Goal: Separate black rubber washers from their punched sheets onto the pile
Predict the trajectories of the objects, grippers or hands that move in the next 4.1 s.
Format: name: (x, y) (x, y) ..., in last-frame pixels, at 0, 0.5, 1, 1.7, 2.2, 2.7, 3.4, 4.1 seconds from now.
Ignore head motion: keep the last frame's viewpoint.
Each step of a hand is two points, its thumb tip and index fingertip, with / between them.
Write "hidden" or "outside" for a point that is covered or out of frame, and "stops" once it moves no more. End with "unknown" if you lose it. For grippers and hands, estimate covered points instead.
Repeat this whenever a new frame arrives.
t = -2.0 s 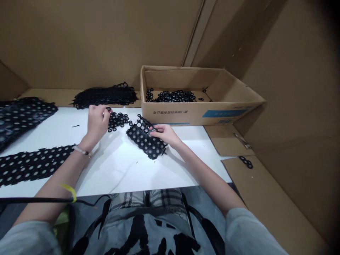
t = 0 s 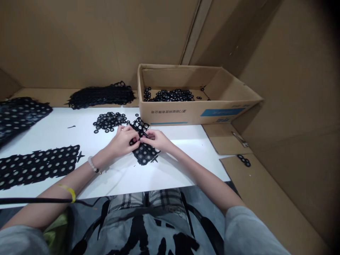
black punched rubber sheet: (143, 145) (144, 142) (142, 141) (140, 138) stops
left hand: (139, 141)/(137, 142) (137, 139)/(136, 140) (115, 117)/(116, 117) (140, 141)/(134, 141) (137, 140)/(135, 144) (137, 141)/(134, 144) (136, 137)/(137, 139) (136, 138)/(139, 137)

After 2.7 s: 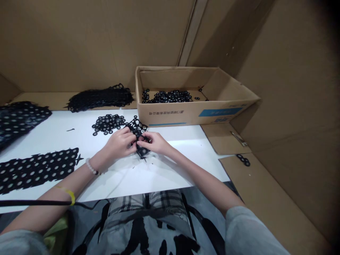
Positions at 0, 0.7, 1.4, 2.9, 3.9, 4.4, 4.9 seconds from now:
left hand: (135, 142)/(133, 146) (134, 139)/(135, 141) (135, 140)/(137, 138) (117, 121)/(117, 118) (135, 142)/(135, 146) (138, 144)/(135, 148) (138, 141)/(134, 146)
right hand: (138, 143)/(140, 143) (140, 139)/(144, 142) (141, 139)/(145, 141) (145, 146)/(138, 136) (140, 146)/(142, 134) (140, 144)/(143, 144) (144, 139)/(148, 143)

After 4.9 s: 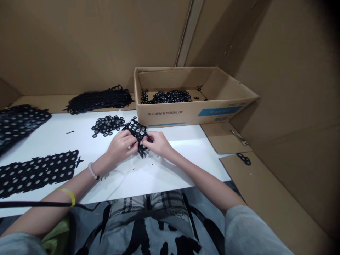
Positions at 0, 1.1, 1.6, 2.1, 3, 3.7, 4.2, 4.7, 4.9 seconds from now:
black punched rubber sheet: (139, 136) (129, 137) (136, 137) (135, 137) (137, 135) (140, 127) (135, 99) (110, 156) (111, 154)
left hand: (137, 142)/(134, 147) (107, 120)/(111, 115) (133, 137)/(132, 139) (140, 145)/(134, 149) (125, 131)/(127, 137) (118, 122)/(120, 114) (105, 115)/(128, 125) (94, 152)/(91, 152) (90, 147)/(88, 138)
right hand: (144, 140)/(148, 143) (141, 150)/(136, 143) (144, 147)/(143, 141) (140, 146)/(142, 134) (147, 138)/(150, 129) (151, 110)/(151, 104) (141, 36)/(137, 33) (149, 145)/(145, 138) (151, 139)/(149, 133)

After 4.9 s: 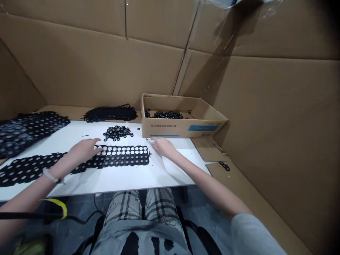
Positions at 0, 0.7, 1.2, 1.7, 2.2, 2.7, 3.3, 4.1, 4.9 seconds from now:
white pen-shaped tool: (158, 153) (171, 131) (161, 141) (156, 142) (157, 145) (157, 144) (155, 145) (155, 146) (155, 143)
left hand: (104, 146)/(101, 140) (145, 150)/(142, 151) (144, 153)/(141, 152) (141, 145)/(138, 147) (141, 146)/(138, 148) (142, 147)/(138, 148) (142, 147)/(138, 149) (143, 144)/(142, 146) (143, 145)/(137, 147)
right hand: (152, 145)/(151, 141) (163, 138)/(162, 136) (152, 142)/(150, 143) (145, 144)/(145, 143) (146, 145)/(146, 144) (146, 145)/(145, 144) (145, 144)/(144, 146) (146, 142)/(144, 142) (144, 141)/(143, 138)

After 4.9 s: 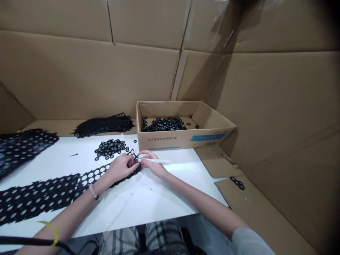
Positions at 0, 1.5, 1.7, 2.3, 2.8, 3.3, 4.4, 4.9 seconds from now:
black punched rubber sheet: (108, 175) (114, 178) (113, 177) (118, 177) stops
white pen-shaped tool: (154, 161) (155, 164) (154, 163) (157, 159) (163, 160) (158, 163) (156, 163) (155, 164)
left hand: (140, 163)/(133, 166) (135, 166)/(132, 168) (137, 164)/(133, 166) (132, 171)/(131, 167) (136, 164)/(135, 161) stops
right hand: (141, 160)/(140, 154) (141, 164)/(142, 165) (142, 163)/(143, 164) (142, 161)/(144, 161) (146, 157)/(148, 156) (144, 161)/(145, 162) (142, 162)/(143, 163) (142, 161)/(142, 163)

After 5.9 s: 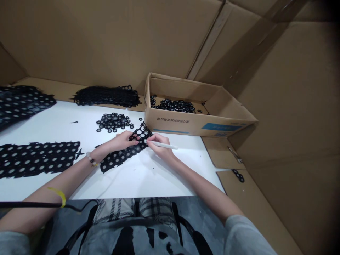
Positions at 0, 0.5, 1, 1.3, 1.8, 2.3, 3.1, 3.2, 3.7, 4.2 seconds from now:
black punched rubber sheet: (125, 151) (125, 151) (125, 150) (124, 152) (130, 147) (132, 145) (131, 145) (131, 145) (130, 147) (133, 144)
white pen-shaped tool: (163, 145) (161, 145) (169, 138) (157, 138) (161, 135) (161, 141) (163, 140) (164, 139) (158, 143) (161, 142)
left hand: (140, 142)/(140, 139) (140, 140)/(139, 139) (139, 142)/(139, 141) (138, 148)/(138, 148) (134, 149)/(132, 146) (137, 143)/(136, 145) (140, 143)/(138, 143) (138, 145)/(136, 143) (137, 150)/(135, 144) (139, 143)/(138, 142)
right hand: (148, 141)/(148, 143) (148, 140)/(148, 142) (158, 132)/(155, 138) (152, 140)/(148, 132) (157, 135)/(157, 133) (152, 136)/(147, 141) (150, 138)/(150, 139) (150, 139)/(149, 138) (146, 144)/(147, 144) (147, 141)/(149, 143)

